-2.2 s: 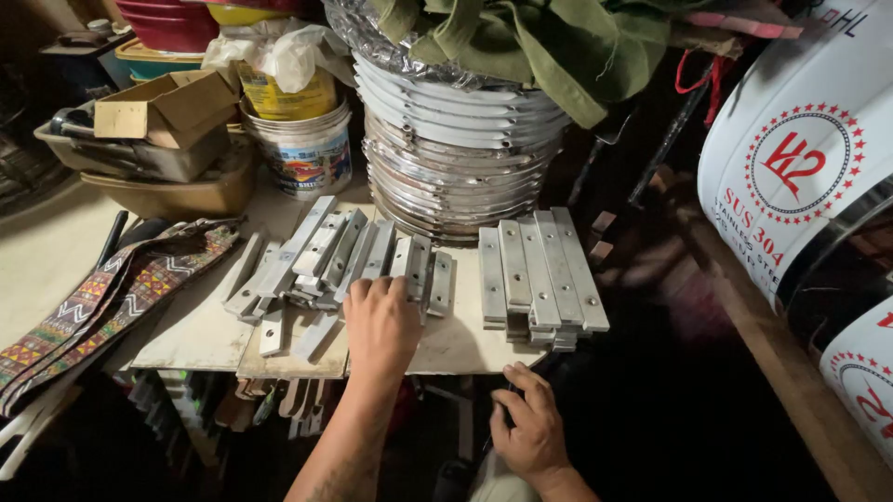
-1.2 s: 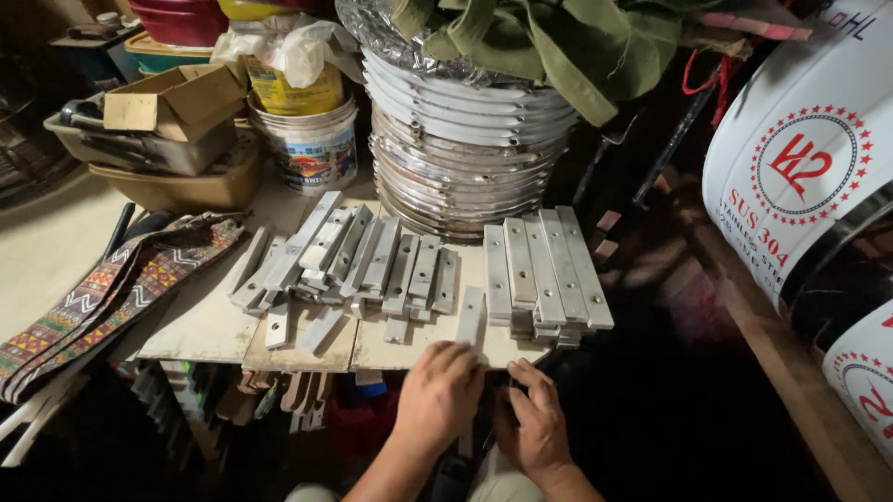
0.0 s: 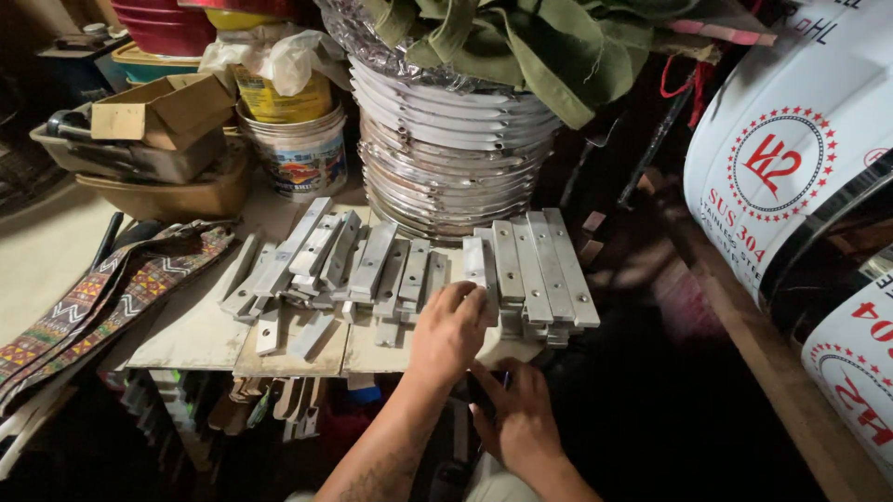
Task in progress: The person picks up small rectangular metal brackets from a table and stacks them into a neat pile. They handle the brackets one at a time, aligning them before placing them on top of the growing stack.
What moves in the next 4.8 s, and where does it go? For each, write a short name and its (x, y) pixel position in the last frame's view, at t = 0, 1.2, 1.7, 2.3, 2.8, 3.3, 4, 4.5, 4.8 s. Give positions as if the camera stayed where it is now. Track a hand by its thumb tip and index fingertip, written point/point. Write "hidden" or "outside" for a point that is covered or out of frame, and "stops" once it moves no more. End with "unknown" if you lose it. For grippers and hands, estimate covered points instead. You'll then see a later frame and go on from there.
flat aluminium bar: (476, 265) (453, 257) (442, 252) (377, 251) (377, 251) (377, 251) hidden hidden hidden
flat aluminium bar: (373, 258) (373, 258) (373, 258) (349, 254) (349, 254) (347, 264) stops
short metal bar with hole: (414, 269) (414, 269) (414, 269) (414, 269) (414, 269) (414, 269) (425, 252) (461, 241) (488, 259)
left hand: (488, 297)/(485, 296) (432, 283)/(436, 278) (432, 290)/(425, 280) (357, 284)/(337, 269) (372, 282)/(363, 289) (412, 294)/(412, 287) (415, 265)/(420, 272) (456, 269)/(463, 264) (478, 271)/(484, 267)

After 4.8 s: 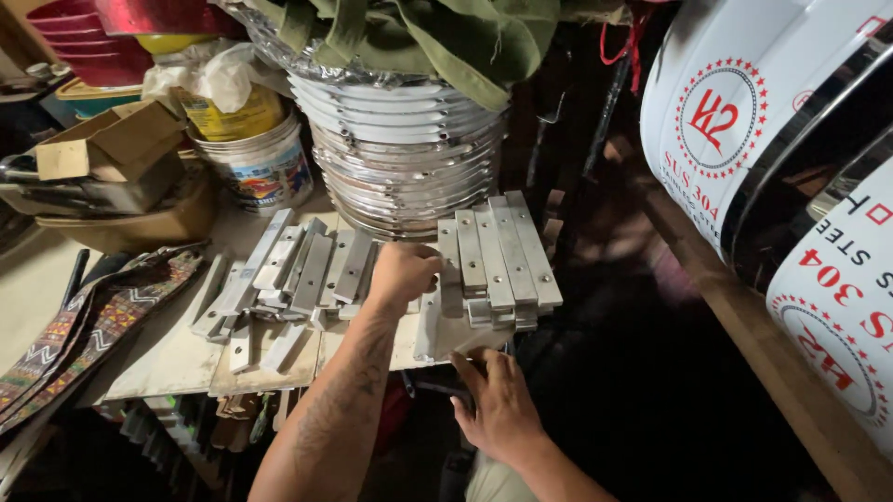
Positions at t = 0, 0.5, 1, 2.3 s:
left hand: (437, 265)/(445, 259) (357, 246)/(366, 256) (385, 281)/(392, 294) (380, 256)/(391, 243)

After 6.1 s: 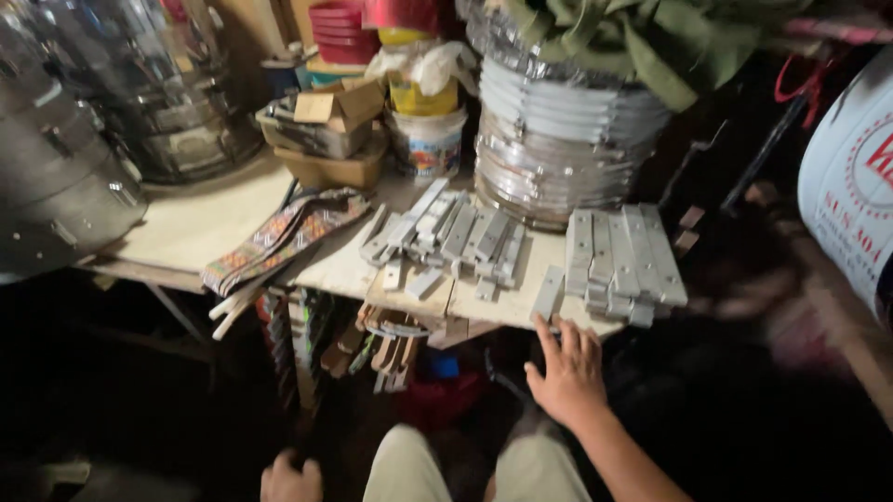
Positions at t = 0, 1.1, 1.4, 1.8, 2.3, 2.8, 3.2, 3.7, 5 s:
short metal bar with hole: (548, 293) (545, 296) (550, 315) (595, 341) (601, 336) (593, 341) (520, 289) (448, 264) (490, 221)
long metal bar with wavy mark: (414, 213) (431, 191) (512, 238) (541, 245) (550, 240) (550, 231) stops
flat aluminium bar: hidden hidden hidden (461, 216) (461, 216) (461, 216) (459, 232) (442, 279) (473, 222)
left hand: (310, 460)/(290, 449) (396, 218)/(386, 209) (496, 276)/(496, 245) (542, 318)/(551, 313) (552, 309)/(554, 305) (490, 264)/(495, 260) (447, 257)/(451, 259) (436, 291)/(440, 288) (402, 238)/(401, 227)
right hand: (528, 366)/(537, 316) (517, 343)/(529, 317) (559, 353)/(559, 341) (606, 368)/(607, 361) (609, 369)/(613, 359) (602, 377)/(607, 367) (527, 327)/(532, 316) (453, 309)/(457, 299) (467, 265)/(475, 236)

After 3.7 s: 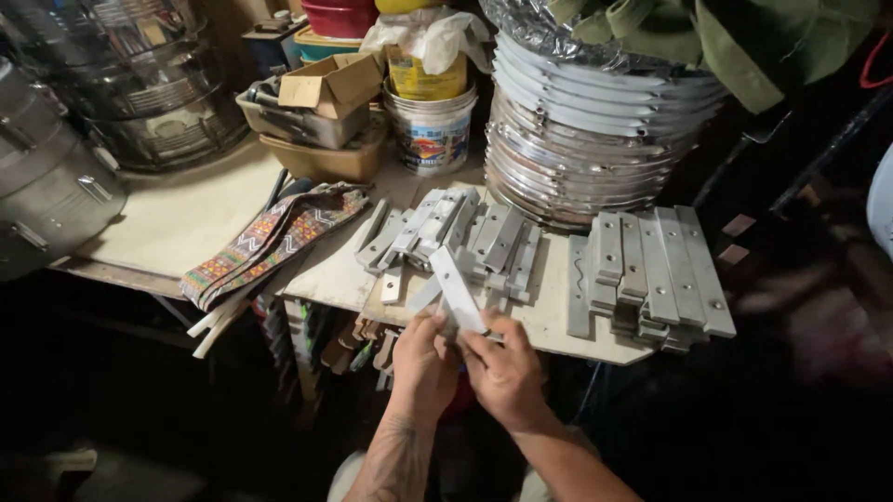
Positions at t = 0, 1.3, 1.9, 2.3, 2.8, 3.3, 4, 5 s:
short metal bar with hole: (456, 290) (506, 231) hidden hidden hidden hidden hidden hidden
flat aluminium bar: (449, 304) (486, 233) hidden hidden hidden hidden hidden hidden
drilled metal bar: hidden hidden (489, 251) (575, 269) stops
drilled metal bar: hidden hidden hidden (506, 240) (506, 240) (520, 235) (478, 231) (484, 222)
left hand: (443, 316)/(447, 312) (404, 247)/(403, 233) (480, 290)/(475, 273) (569, 291)/(558, 285) (580, 289)/(562, 272) (506, 250)/(497, 260) (487, 275)/(473, 276) (471, 264)/(481, 260)
right hand: (462, 343)/(466, 330) (478, 284)/(488, 248) (528, 345)/(531, 332) (579, 376)/(583, 367) (577, 371)/(583, 375) (583, 371)/(577, 361) stops

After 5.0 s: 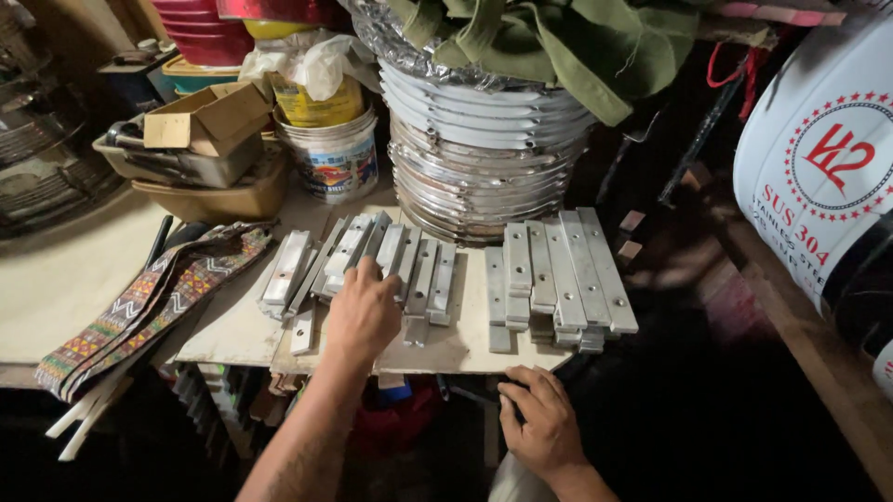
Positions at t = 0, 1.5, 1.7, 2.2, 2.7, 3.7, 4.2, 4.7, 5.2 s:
drilled metal bar: (389, 250) (384, 262) (384, 262) (377, 248) (372, 257) stops
drilled metal bar: hidden (401, 265) (401, 265) (401, 265) (400, 267) (491, 270) (492, 277) (492, 277) hidden
drilled metal bar: (421, 275) (421, 275) (421, 275) (421, 275) (421, 275) (421, 275) (421, 269) (440, 276) (495, 268)
left hand: (381, 296)/(393, 288) (490, 327)/(489, 296) (415, 295)/(430, 297) (366, 283)/(374, 291) (384, 325)/(394, 297) (496, 326)/(491, 310) (431, 307)/(426, 298) (436, 300)/(434, 295) (495, 302)/(495, 302)

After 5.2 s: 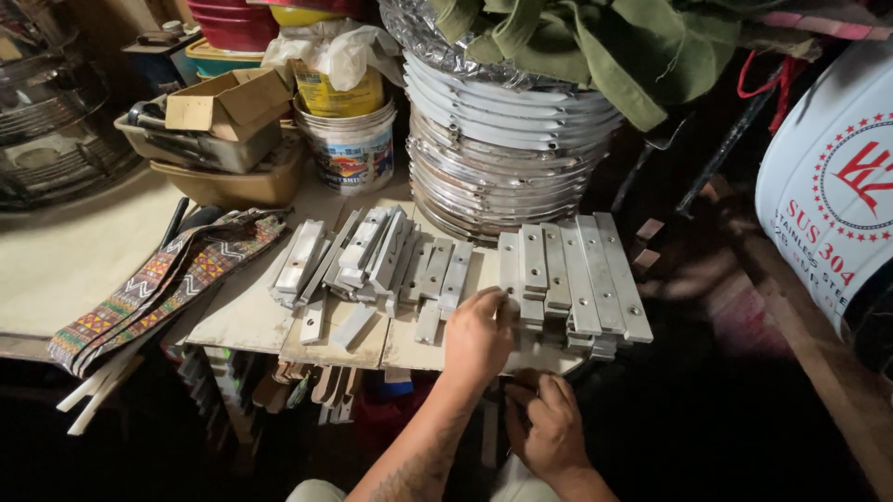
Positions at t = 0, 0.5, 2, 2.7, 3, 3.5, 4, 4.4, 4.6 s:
drilled metal bar: (455, 276) (455, 276) (455, 271) (498, 256) (510, 260) (508, 264) (508, 264) hidden hidden
short metal bar with hole: hidden hidden hidden hidden (461, 268) (462, 267) (479, 256) (510, 255) (510, 256)
left hand: (508, 301)/(508, 301) (448, 309)/(440, 291) (435, 276)/(459, 265) (499, 276)/(511, 261) (502, 306)/(518, 292) (465, 304)/(444, 292) (468, 272)/(473, 267) (497, 277)/(506, 271) (500, 274)/(501, 269)

